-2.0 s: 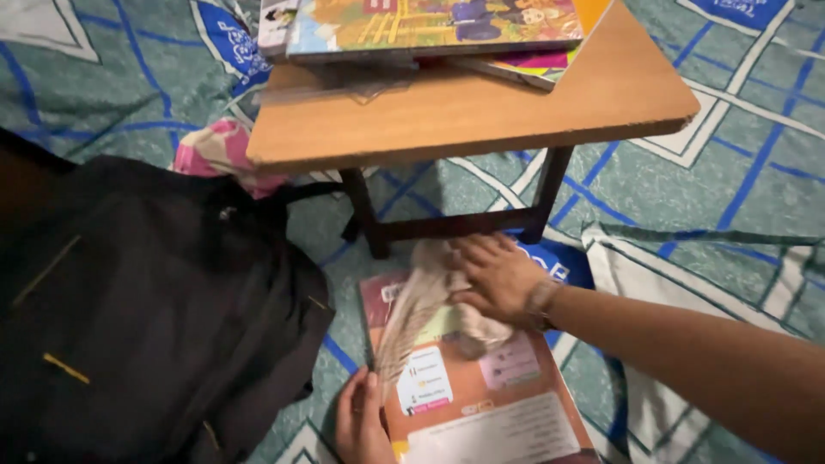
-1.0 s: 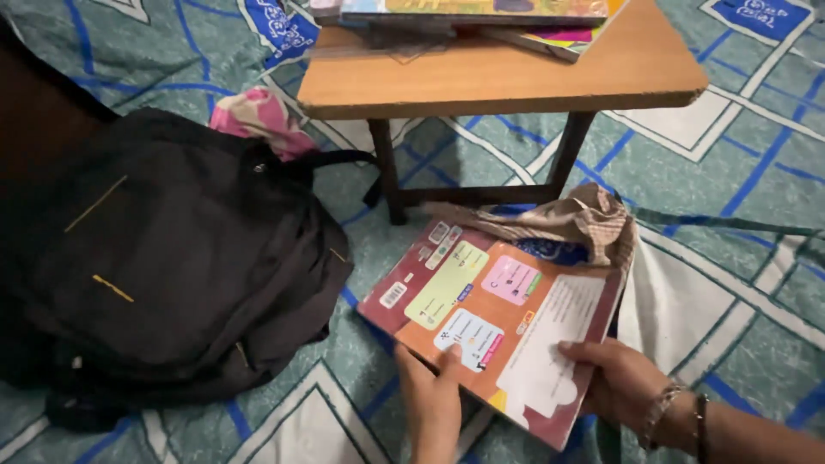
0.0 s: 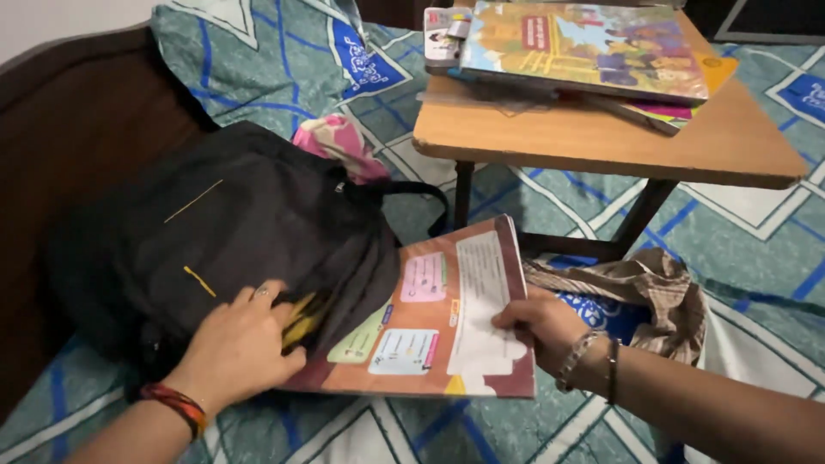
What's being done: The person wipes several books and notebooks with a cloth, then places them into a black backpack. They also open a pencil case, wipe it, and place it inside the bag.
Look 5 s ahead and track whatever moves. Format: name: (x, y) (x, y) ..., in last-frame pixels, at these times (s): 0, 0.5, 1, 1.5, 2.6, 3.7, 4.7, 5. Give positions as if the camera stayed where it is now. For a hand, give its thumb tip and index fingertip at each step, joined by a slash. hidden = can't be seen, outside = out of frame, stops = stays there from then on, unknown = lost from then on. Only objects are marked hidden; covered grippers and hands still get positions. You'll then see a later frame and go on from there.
maroon and orange textbook: (419, 316) (369, 313) (295, 274) (274, 300) hidden hidden hidden hidden
beige checked cloth: (651, 290) (651, 290) (651, 290) (651, 290) (651, 290) (651, 290) (546, 315) (546, 280)
black backpack: (226, 245) (227, 234) (232, 247) (260, 245) (228, 266) (245, 260) stops
colourful illustrated textbook: (583, 49) (583, 49) (583, 49) (583, 49) (583, 49) (531, 164) (495, 345) (498, 362)
left hand: (294, 341)/(285, 312) (165, 149)/(166, 181) (152, 145)/(169, 174) (156, 150)/(177, 189) (378, 267)/(369, 244) (474, 199)/(493, 181) (407, 321)/(449, 320) (397, 328)/(439, 323)
right hand: (498, 314)/(485, 302) (468, 309)/(451, 297) (305, 263)/(307, 255) (303, 281)/(284, 267) (473, 237)/(457, 214) (546, 260)/(549, 231) (512, 441)/(473, 403) (487, 317)/(476, 270)

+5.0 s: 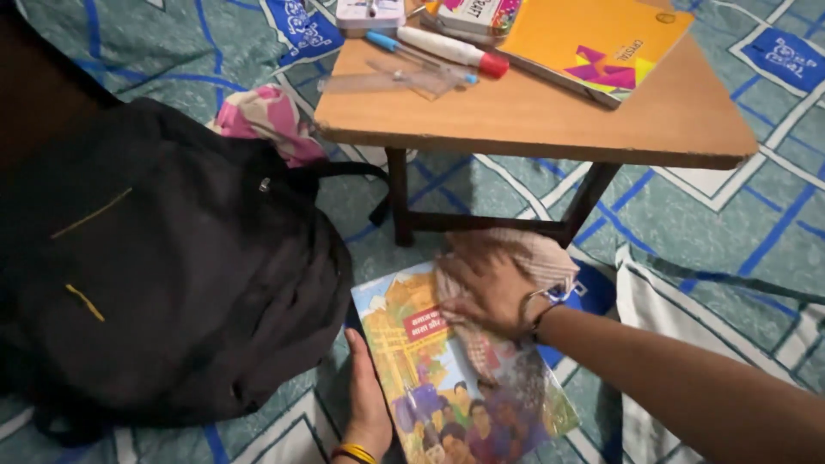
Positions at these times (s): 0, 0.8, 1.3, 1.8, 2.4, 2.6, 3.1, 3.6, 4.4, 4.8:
beige checked cloth: (509, 277) (511, 265) (495, 388) (405, 314) (601, 318) (594, 287) stops
black backpack: (168, 264) (168, 264) (168, 264) (168, 264) (168, 264) (168, 264) (168, 264) (154, 273) (135, 230) (145, 262)
colourful illustrated textbook: (458, 367) (465, 375) (452, 366) (457, 366) (465, 359) (476, 358) (527, 336) (491, 326) (307, 348) (279, 250)
left hand: (347, 335)/(397, 323) (365, 331)/(406, 324) (367, 326)/(403, 319) (338, 328)/(394, 321) (408, 340)/(406, 331) (411, 347)/(416, 339) (423, 372)/(408, 368) (188, 282)/(192, 255) outside/(0, 136) outside/(18, 140)
right hand: (446, 317)/(434, 266) (450, 283)/(446, 252) (488, 363)/(467, 335) (407, 337)/(393, 280) (593, 328)/(577, 295) (541, 410)/(577, 445) (603, 372)/(585, 352) (573, 342)/(544, 322) (341, 319)/(323, 302) (279, 248)/(271, 238)

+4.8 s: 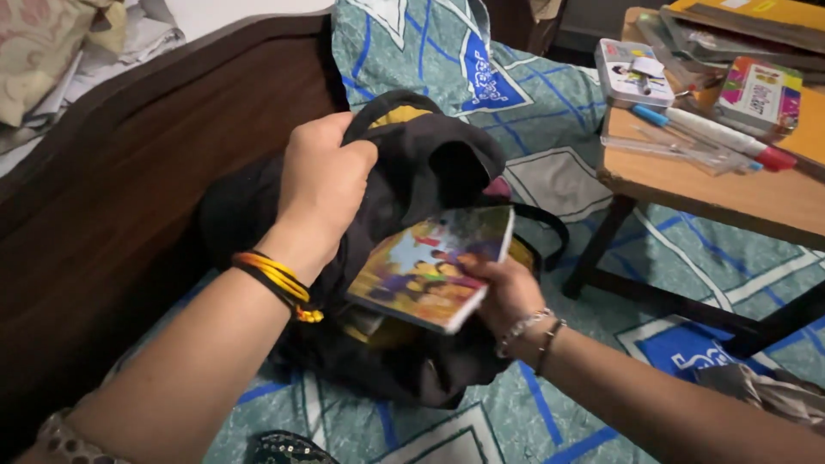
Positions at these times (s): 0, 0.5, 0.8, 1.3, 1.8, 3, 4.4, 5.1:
black backpack: (367, 245) (367, 234) (363, 244) (375, 243) (371, 250) (370, 252) (450, 259) (450, 259)
colourful illustrated textbook: (432, 264) (412, 254) (413, 254) (416, 254) (384, 295) hidden hidden hidden
orange notebook: (808, 129) (808, 129) (808, 129) (808, 129) (808, 129) (808, 129) (820, 118) (754, 193)
left hand: (365, 151)/(384, 134) (378, 150)/(391, 140) (376, 170)/(390, 163) (365, 155)/(378, 142) (366, 153)/(387, 136) (459, 302)/(455, 277) (821, 89)/(717, 73) (720, 123)/(751, 131)
right hand: (472, 264)/(461, 252) (379, 214)/(372, 206) (385, 265)/(384, 245) (353, 274)/(359, 269) (401, 263)/(416, 255) (518, 325)/(515, 299) outside outside

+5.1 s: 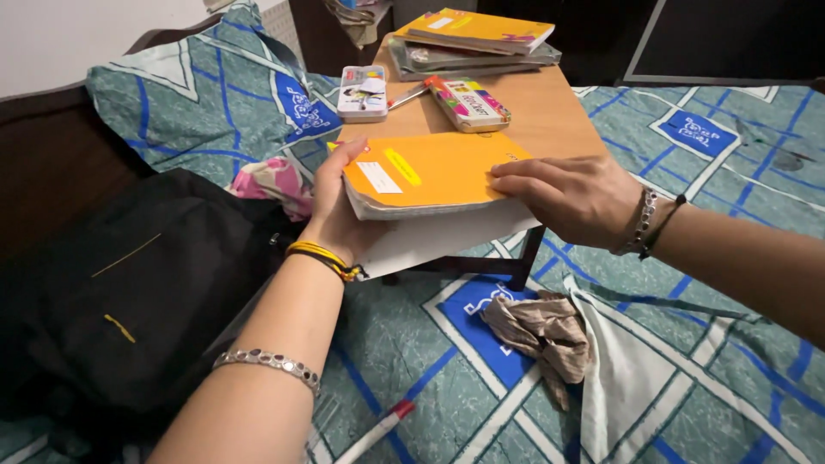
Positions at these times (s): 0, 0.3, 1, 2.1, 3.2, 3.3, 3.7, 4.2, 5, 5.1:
beige checked cloth: (544, 335) (544, 335) (544, 335) (544, 335) (405, 364) (421, 314) (423, 374) (484, 307) (432, 300) (462, 308)
orange notebook: (438, 178) (434, 181) (452, 215) (448, 335) (449, 343) (450, 349) (453, 346) (453, 356) (459, 361) (459, 361)
left hand: (359, 138)/(399, 136) (362, 141)/(401, 142) (374, 207)/(395, 200) (445, 292)/(426, 258) (354, 330)/(406, 337) (360, 332)/(410, 336) (359, 331)/(408, 335) (369, 334)/(396, 338) (402, 347)/(402, 339) (410, 353)/(403, 339)
right hand: (523, 199)/(500, 182) (519, 220)/(500, 189) (434, 179)/(437, 96) (436, 283)/(436, 258) (423, 424)/(399, 377) (437, 372)/(423, 330) (442, 444)/(430, 383) (464, 351)/(471, 304) (426, 311)/(418, 283) (460, 318)/(460, 287)

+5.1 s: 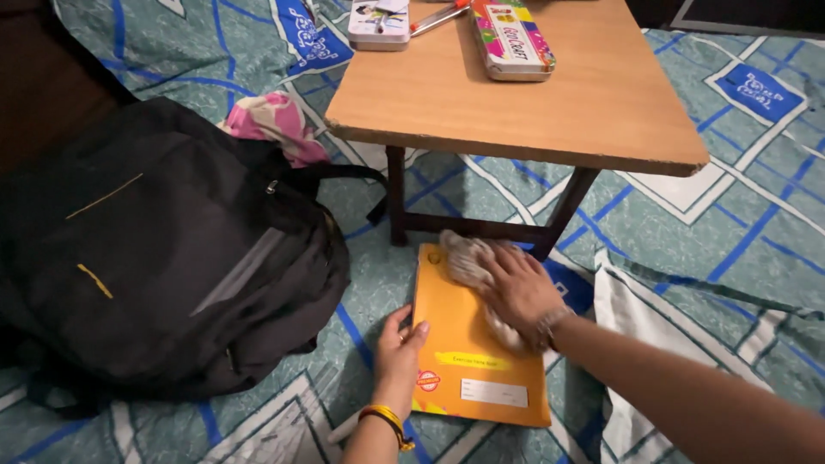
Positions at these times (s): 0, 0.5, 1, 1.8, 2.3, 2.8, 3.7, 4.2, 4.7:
beige checked cloth: (483, 277) (427, 341) (490, 346) (518, 326) stops
black backpack: (168, 255) (168, 255) (168, 255) (168, 255) (168, 255) (168, 255) (168, 255) (162, 250) (143, 256)
orange notebook: (480, 338) (476, 329) (455, 315) (481, 309) (373, 281) (353, 276) (393, 228) (313, 219) (305, 255)
left hand: (423, 322)/(415, 305) (382, 305)/(417, 303) (414, 302)/(410, 304) (449, 321)/(452, 320) (211, 293)/(212, 246) (185, 305)/(198, 289) (328, 400)/(333, 389) (243, 305)/(240, 296) (82, 101)/(77, 109)
right hand: (479, 288)/(482, 254) (423, 407)/(432, 334) (539, 368)/(506, 348) (536, 318)/(528, 314) (436, 272)/(425, 262) (401, 265)/(398, 257) (430, 218)/(428, 210) (359, 203)/(358, 194) (373, 222)/(364, 227)

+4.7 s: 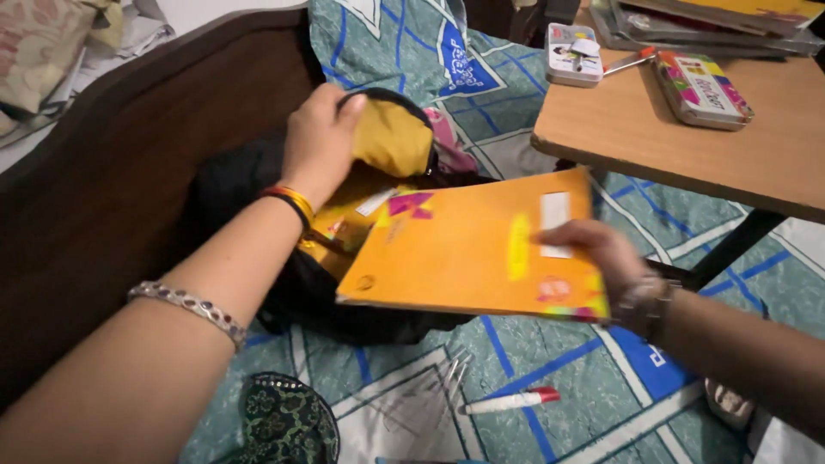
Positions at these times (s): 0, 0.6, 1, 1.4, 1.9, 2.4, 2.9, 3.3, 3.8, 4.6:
black backpack: (329, 226) (357, 236) (342, 217) (334, 220) (329, 227) (347, 222) stops
orange notebook: (477, 247) (412, 202) hidden hidden hidden hidden hidden hidden hidden hidden
colourful tin pencil case: (701, 89) (701, 89) (701, 89) (701, 89) (701, 89) (665, 81) (637, 113) (591, 328) (558, 333) (562, 337)
left hand: (359, 100)/(346, 105) (358, 81)/(351, 88) (401, 111)/(397, 123) (387, 112)/(385, 126) (431, 246)/(420, 250) (605, 169)/(602, 147) (599, 193)/(587, 133) (537, 371)/(558, 299) (531, 355)/(528, 288) (535, 364)/(544, 277)
right hand: (549, 230)/(532, 233) (453, 194)/(444, 189) (366, 166)/(354, 164) (397, 152)/(405, 153) (474, 240)/(480, 235) (624, 120)/(674, 60) (661, 157)/(683, 116) (636, 378)/(598, 302) (602, 366)/(570, 315) (610, 345)/(576, 308)

